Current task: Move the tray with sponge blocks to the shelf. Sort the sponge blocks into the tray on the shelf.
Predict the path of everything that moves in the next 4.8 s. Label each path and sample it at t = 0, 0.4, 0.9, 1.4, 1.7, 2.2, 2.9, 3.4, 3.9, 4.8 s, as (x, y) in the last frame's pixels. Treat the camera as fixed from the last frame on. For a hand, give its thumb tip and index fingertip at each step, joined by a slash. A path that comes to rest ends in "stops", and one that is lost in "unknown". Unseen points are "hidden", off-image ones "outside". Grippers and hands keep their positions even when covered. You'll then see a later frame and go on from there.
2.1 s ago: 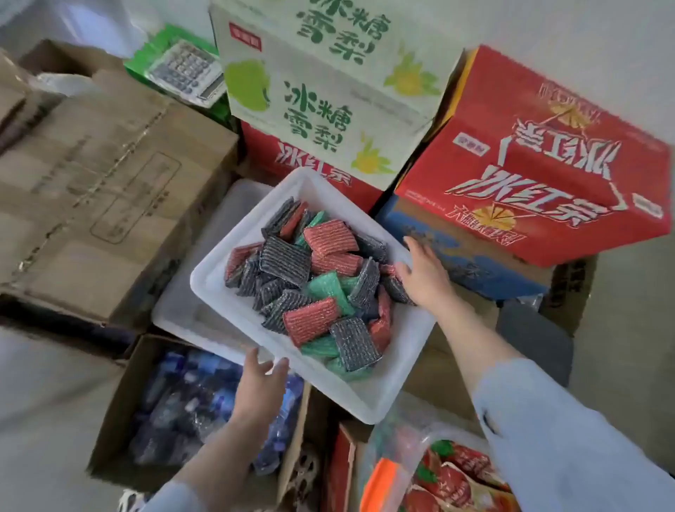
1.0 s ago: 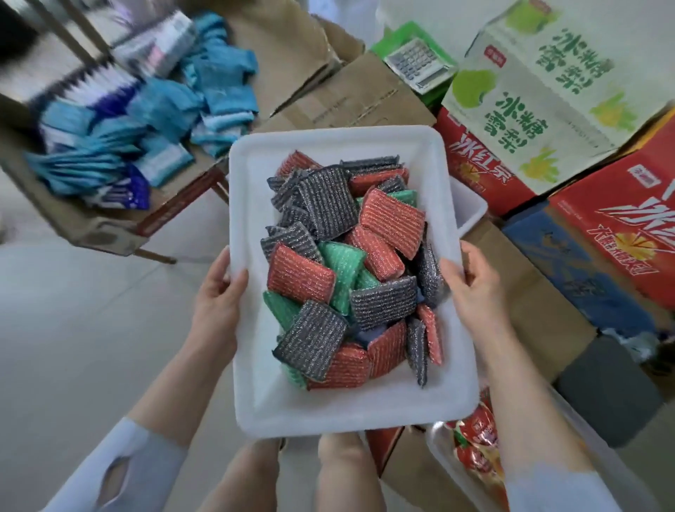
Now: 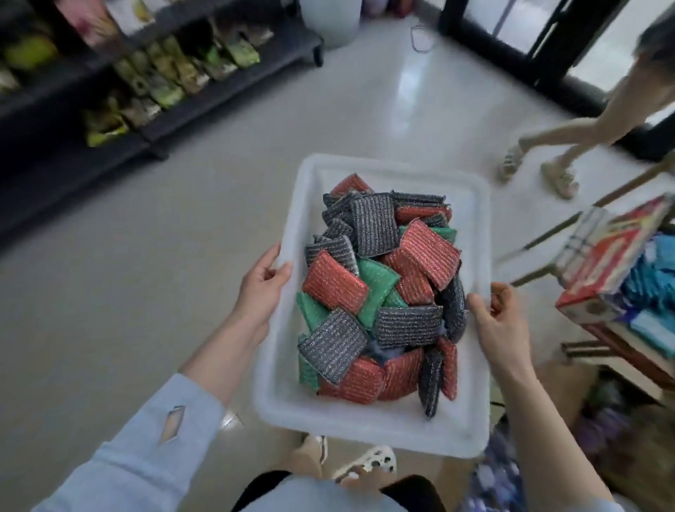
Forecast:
white plastic tray of sponges: (380, 301) (317, 185) (302, 40) outside outside outside outside outside stops
red sponge block: (335, 283) (274, 172) (264, 35) outside outside outside outside outside outside outside
left hand: (292, 264)/(279, 245) (230, 163)/(218, 153) (227, 25)/(213, 25) outside outside outside outside outside outside outside
right hand: (470, 292)/(477, 289) (388, 142)/(393, 140) outside outside outside outside outside outside outside outside

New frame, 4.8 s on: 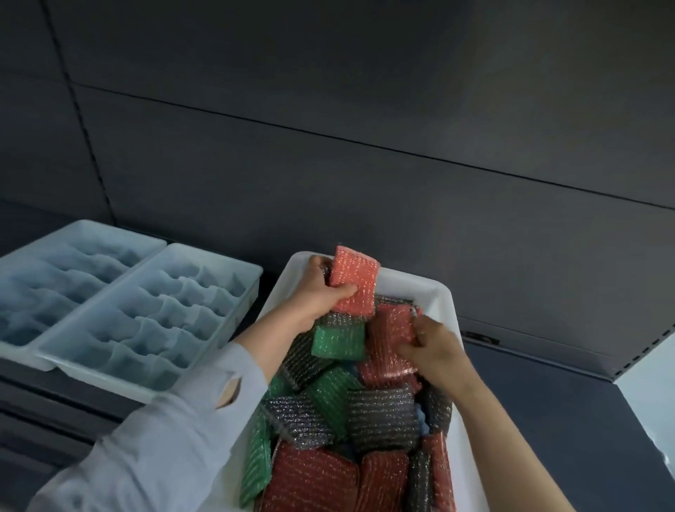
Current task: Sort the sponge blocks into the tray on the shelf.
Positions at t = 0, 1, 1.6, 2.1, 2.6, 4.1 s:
red sponge block: (388, 364) (314, 325) outside outside outside outside
gray sponge block: (340, 319) hidden outside outside (70, 222) (66, 234)
green sponge block: (339, 340) (167, 323) outside outside (2, 232) (69, 209)
red sponge block: (353, 281) (168, 261) outside outside (19, 198) (9, 190)
red sponge block: hidden (123, 237) outside outside outside outside
left hand: (357, 287)/(335, 268) (160, 253)/(146, 251) outside outside (0, 192)/(20, 195) outside
right hand: (398, 342)/(407, 340) (345, 304)/(363, 305) (118, 243)/(126, 238) (108, 235)/(102, 228) (106, 241)/(107, 235) (89, 215)/(97, 204)

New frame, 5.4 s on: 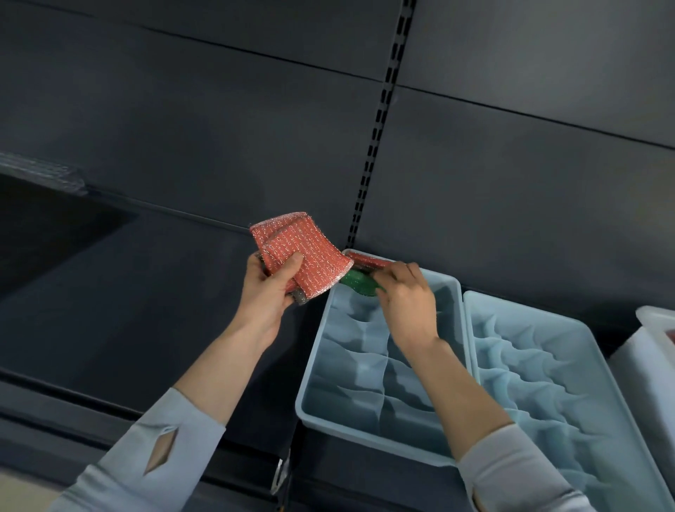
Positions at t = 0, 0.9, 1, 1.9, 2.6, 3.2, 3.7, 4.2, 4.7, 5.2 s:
red sponge block: (308, 257) (362, 260) (388, 250) (356, 295) (355, 288) (355, 282) stops
red sponge block: (273, 234) (322, 248) (311, 249) (308, 252) (356, 272) (348, 303) (353, 289) stops
gray sponge block: (298, 296) (332, 300) (323, 291) (322, 294) (331, 303) (291, 268) (324, 282) (364, 293) (353, 302) (381, 311)
left hand: (301, 255)/(284, 245) (330, 253)/(324, 239) (308, 250)/(302, 236) (301, 255)/(302, 239) (342, 265)/(345, 247) (267, 260)/(262, 238) (301, 273)/(303, 256) (332, 314)/(333, 286) (330, 315)/(336, 292) (404, 325)/(407, 285)
right hand: (390, 303)/(380, 288) (373, 255)/(374, 256) (401, 251)/(397, 250) (359, 277)/(365, 267) (355, 274)/(364, 258) (364, 321)/(353, 304) (361, 267)/(362, 267) (379, 303)/(382, 284) (368, 319)/(368, 292) (536, 339)/(531, 316)

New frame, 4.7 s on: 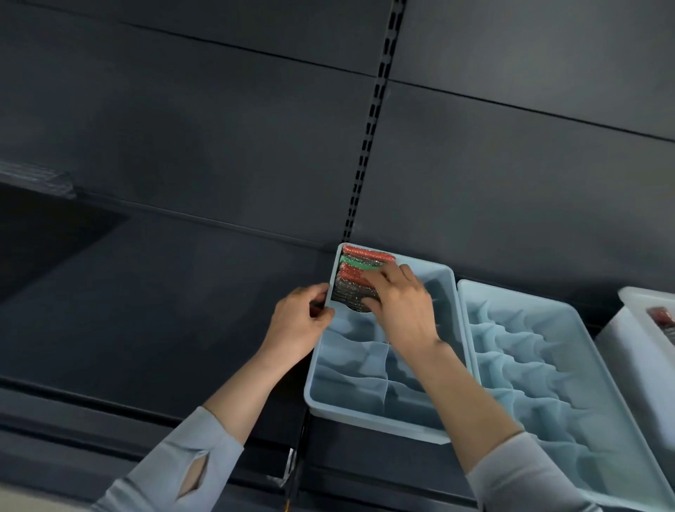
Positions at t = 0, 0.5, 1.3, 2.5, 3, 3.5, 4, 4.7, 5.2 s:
gray sponge block: (352, 295) (381, 303) (381, 303) (381, 303) (381, 303) (381, 303) (381, 303) hidden hidden
gray sponge block: hidden outside outside outside outside outside outside (397, 336) (368, 331)
green sponge block: hidden outside outside hidden hidden outside outside (347, 289) (331, 279)
gray sponge block: hidden hidden hidden hidden hidden hidden hidden (279, 281) (267, 273)
gray sponge block: hidden hidden hidden outside outside outside (625, 323) (309, 310) (295, 305)
gray sponge block: hidden hidden hidden outside outside outside (602, 268) (242, 276) (231, 268)
left hand: (331, 308)/(336, 285) (405, 314)/(406, 276) outside outside outside outside (671, 298)/(612, 272) (310, 269)/(265, 262) (300, 269)/(260, 263)
right hand: (368, 310)/(366, 284) (530, 321)/(524, 300) outside outside outside outside outside (383, 306)/(387, 287) (372, 283)/(365, 275)

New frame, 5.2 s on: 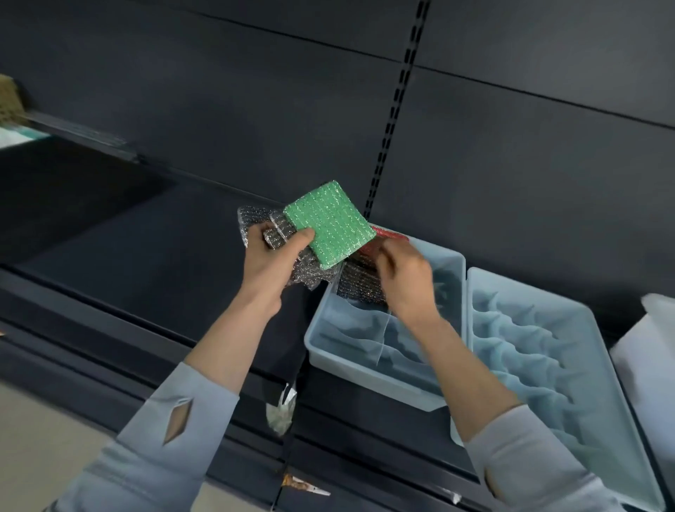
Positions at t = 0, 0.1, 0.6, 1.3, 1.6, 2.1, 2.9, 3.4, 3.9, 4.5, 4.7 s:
green sponge block: (329, 224) (339, 227) (372, 268) (359, 290) (382, 285) stops
gray sponge block: (283, 227) (292, 225) (308, 214) (320, 221) (357, 228) (379, 289) (356, 293) (366, 297) (366, 297) hidden hidden
gray sponge block: (306, 264) (309, 265) (312, 253) (321, 258) (347, 265) (306, 230) (318, 238) (347, 245) (380, 243) (353, 301) (352, 305)
gray sponge block: (254, 223) (261, 216) (251, 214) (264, 212) (309, 201) (256, 205) (269, 213) (305, 203) (299, 208) (275, 207) (277, 206)
left hand: (313, 231)/(280, 224) (322, 229)/(287, 220) (306, 220)/(282, 217) (320, 225)/(294, 219) (354, 239)/(326, 217) (283, 212)/(280, 214) (296, 215)/(290, 219) (324, 219)/(318, 214) (312, 227)/(311, 218) (294, 223)/(291, 219) (295, 224)/(292, 220)
right hand: (379, 255)/(374, 248) (389, 215)/(381, 225) (391, 270)/(392, 259) (373, 287)/(371, 275) (361, 231)/(368, 202) (384, 289)/(385, 266) (376, 302)/(369, 296) (356, 253)/(367, 205) (390, 246)/(402, 242) (373, 305)/(378, 300) (378, 316)/(379, 309)

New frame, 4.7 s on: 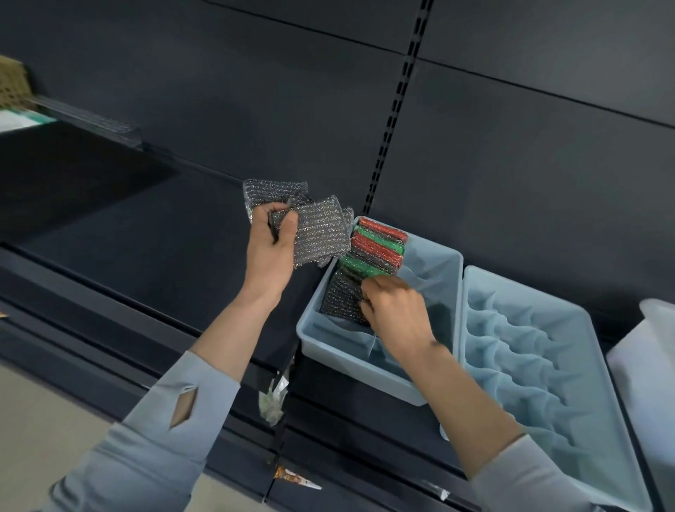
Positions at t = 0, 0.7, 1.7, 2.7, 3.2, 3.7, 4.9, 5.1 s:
gray sponge block: (316, 230) (358, 204) (344, 303) (354, 300) (344, 307) (353, 309) hidden hidden
gray sponge block: (346, 224) (330, 242) (308, 236) (301, 232) (314, 242) (340, 253) (338, 329) (338, 329)
gray sponge block: (274, 195) (303, 194) (280, 200) (267, 195) (285, 200) (324, 205) (339, 263) (356, 292)
left hand: (292, 214)/(289, 209) (331, 216)/(337, 213) (310, 233)/(294, 211) (294, 226)/(281, 197) (309, 238)/(298, 207) (334, 249)/(331, 217) (320, 274)/(318, 235) (309, 303)/(311, 264)
right hand: (372, 310)/(374, 303) (373, 218)/(381, 223) (352, 305)/(357, 301) (367, 301)/(370, 279) (354, 307)/(355, 295) (364, 253)/(372, 247) (363, 272)/(366, 250) (382, 298)/(384, 281)

